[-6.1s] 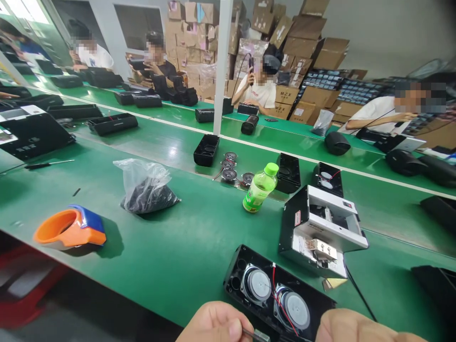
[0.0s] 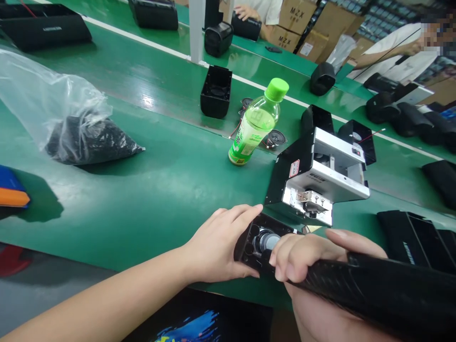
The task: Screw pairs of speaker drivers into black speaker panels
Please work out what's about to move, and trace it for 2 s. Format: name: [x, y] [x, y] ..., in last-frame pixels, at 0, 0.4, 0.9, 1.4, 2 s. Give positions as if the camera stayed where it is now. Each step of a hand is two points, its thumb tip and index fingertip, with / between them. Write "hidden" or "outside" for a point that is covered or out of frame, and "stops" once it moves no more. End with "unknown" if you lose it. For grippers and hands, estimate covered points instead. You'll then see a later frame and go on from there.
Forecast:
black electric screwdriver: [370, 288] [379, 287] hidden hidden [379, 217]
black speaker panel with two drivers: [265, 247] [267, 249] [288, 254] [288, 254] [285, 258]
left hand: [257, 280]/[265, 206] [254, 280]/[266, 206] [274, 294]/[282, 261] [409, 166]/outside [240, 265]/[247, 204]

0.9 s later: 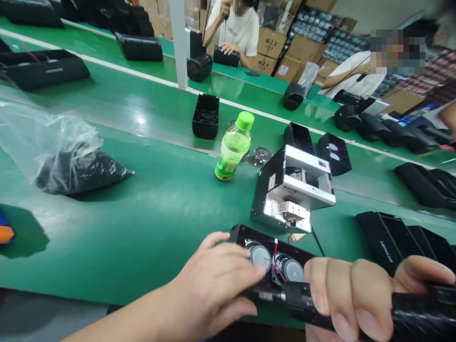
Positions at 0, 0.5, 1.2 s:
left hand: [257, 308]/[262, 272] [332, 187]/[370, 183] [232, 282]/[234, 218]

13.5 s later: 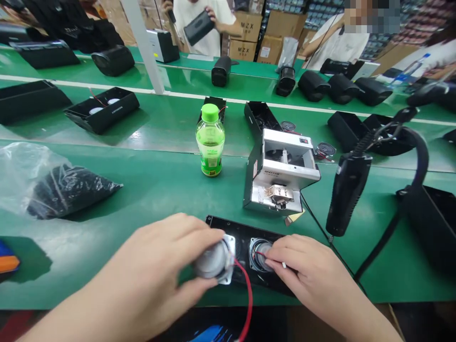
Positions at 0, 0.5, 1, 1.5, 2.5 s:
black electric screwdriver: [348, 193] [348, 193] [348, 193] [348, 193] [365, 177]
round speaker driver with red wire: [215, 258] [230, 248] [235, 245] [236, 244] hidden
left hand: [202, 261]/[213, 239] [215, 259]/[230, 245] [230, 240]/[237, 245] [233, 235]/[235, 243] [260, 263]/[270, 249]
right hand: [273, 256]/[266, 262] [274, 254]/[269, 263] [278, 262]/[266, 253] [279, 260]/[266, 254] [348, 187]/[389, 167]

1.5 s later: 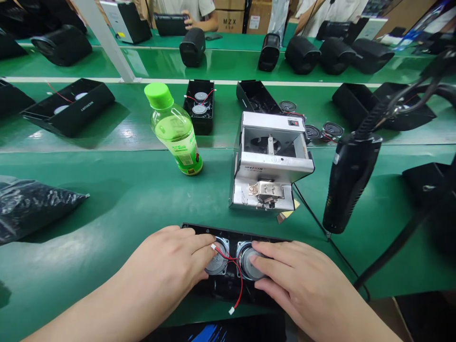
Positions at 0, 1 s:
black electric screwdriver: [351, 182] [371, 162]
left hand: [210, 248]/[216, 254] [248, 273]/[257, 258]
right hand: [265, 276]/[252, 265] [350, 177]/[403, 148]

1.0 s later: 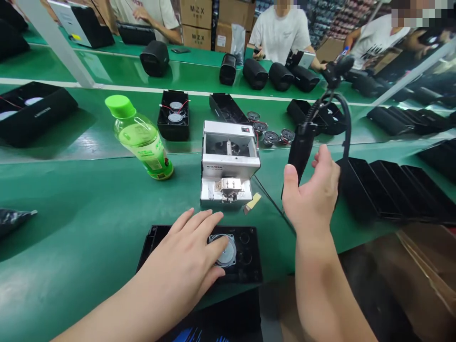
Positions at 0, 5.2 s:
left hand: [217, 259]/[225, 244] [230, 265]/[222, 245]

